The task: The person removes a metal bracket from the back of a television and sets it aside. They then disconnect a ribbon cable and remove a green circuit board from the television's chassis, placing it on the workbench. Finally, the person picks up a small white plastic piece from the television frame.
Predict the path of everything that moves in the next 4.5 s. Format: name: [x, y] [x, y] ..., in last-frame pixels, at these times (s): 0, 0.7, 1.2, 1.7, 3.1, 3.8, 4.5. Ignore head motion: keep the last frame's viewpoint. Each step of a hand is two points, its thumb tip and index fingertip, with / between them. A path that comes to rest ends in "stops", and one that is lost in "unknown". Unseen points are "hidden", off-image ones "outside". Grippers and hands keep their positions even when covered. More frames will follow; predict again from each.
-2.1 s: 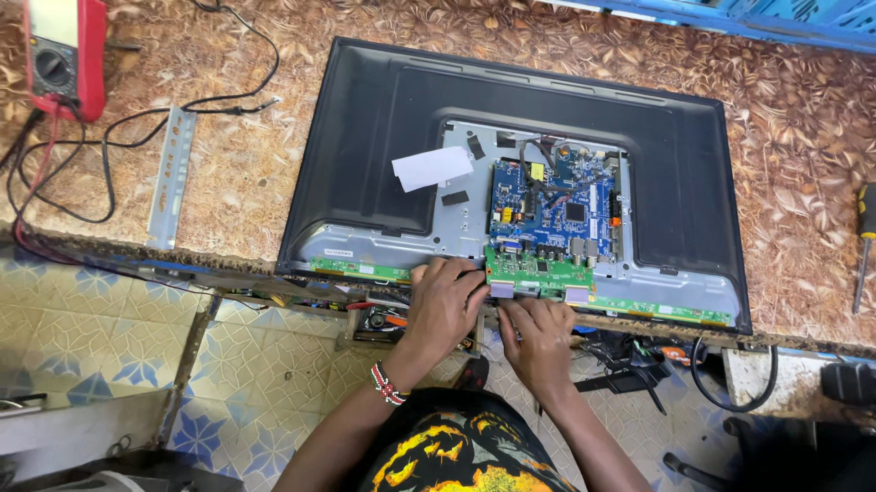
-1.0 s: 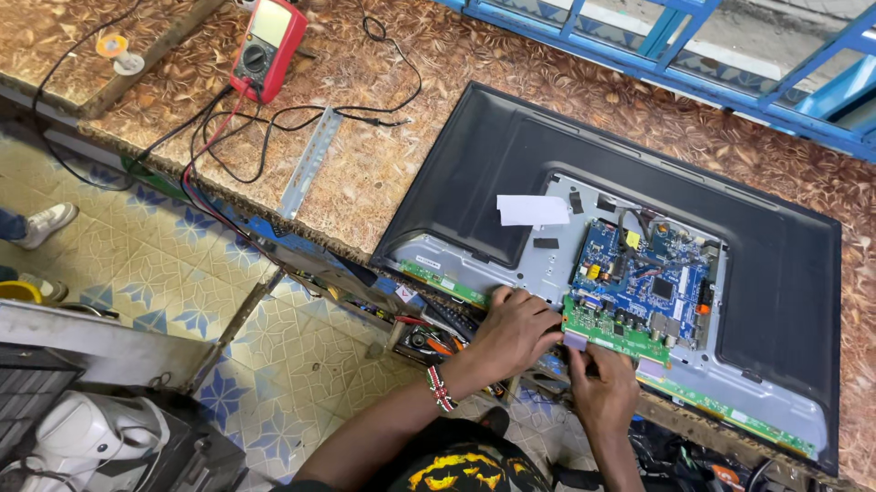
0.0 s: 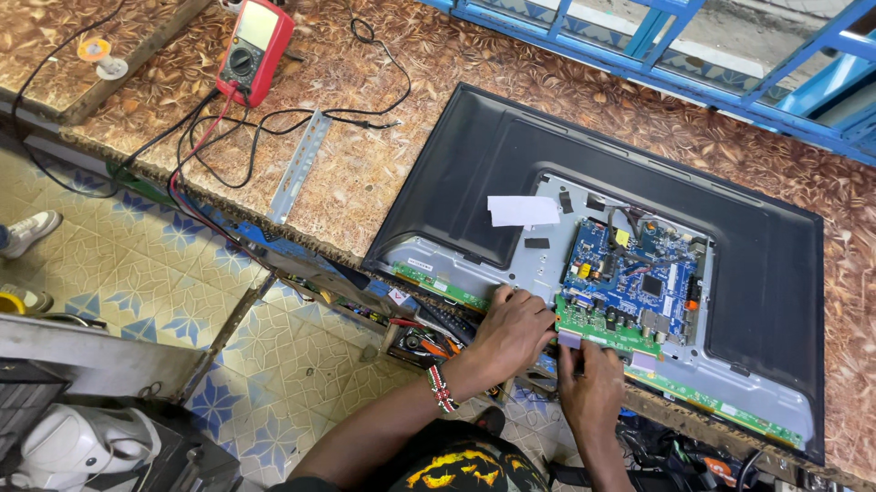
right hand: [562, 349]/[573, 362] [561, 351]/[576, 344] [564, 350]/[564, 357] [565, 353]/[564, 350] [566, 345]/[561, 356] [565, 353]/[572, 346] [566, 349]/[562, 361]

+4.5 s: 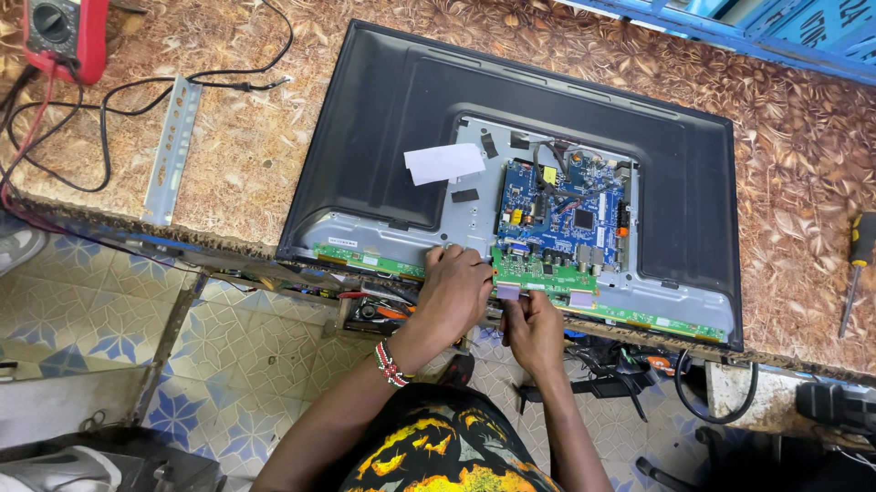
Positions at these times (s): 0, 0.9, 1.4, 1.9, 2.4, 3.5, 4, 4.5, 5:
left hand: [495, 276]/[487, 282] [487, 295]/[484, 289] [491, 296]/[487, 287] [492, 296]/[481, 284] [499, 298]/[495, 289] [480, 295]/[476, 281] [494, 292]/[479, 285] stops
right hand: [509, 297]/[508, 309] [510, 290]/[511, 316] [503, 278]/[503, 284] [512, 282]/[512, 282] [520, 293]/[514, 308] [507, 286]/[509, 320] [511, 289]/[510, 318] [519, 295]/[513, 321] [514, 289]/[509, 320]

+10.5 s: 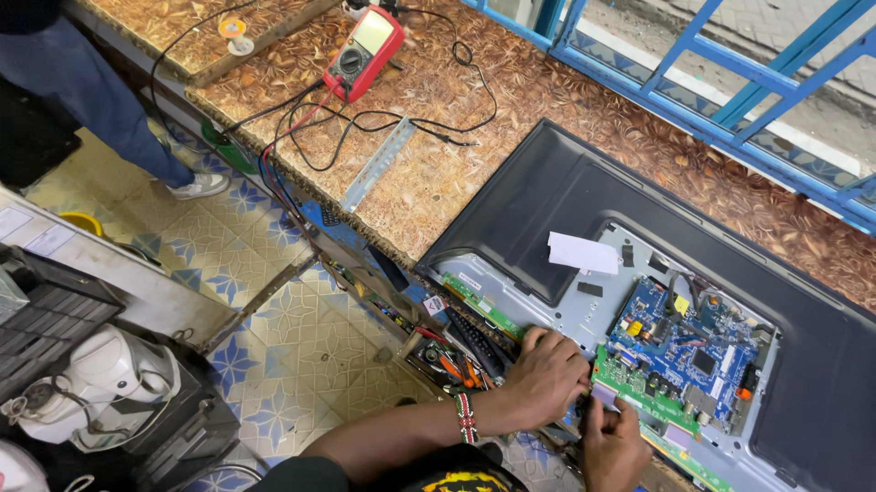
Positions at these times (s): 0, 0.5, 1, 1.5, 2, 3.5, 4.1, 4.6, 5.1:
right hand: [595, 401]/[612, 399] [590, 394]/[589, 418] [596, 396]/[595, 401] [595, 399]/[601, 401] [593, 398]/[592, 418] [598, 411]/[594, 410] [600, 411]/[604, 410] stops

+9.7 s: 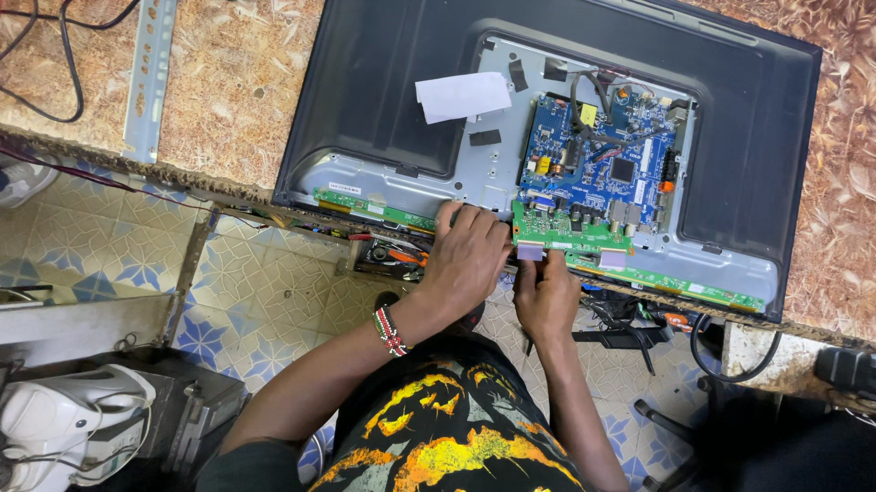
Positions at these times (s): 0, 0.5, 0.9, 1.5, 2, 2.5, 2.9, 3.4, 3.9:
right hand: [529, 259]/[537, 266] [529, 259]/[536, 263] [525, 258]/[530, 256] [556, 269]/[553, 261] [529, 252]/[529, 246] [529, 251]/[533, 246] [526, 267]/[531, 257] [523, 270]/[525, 268] [546, 279]/[547, 272]

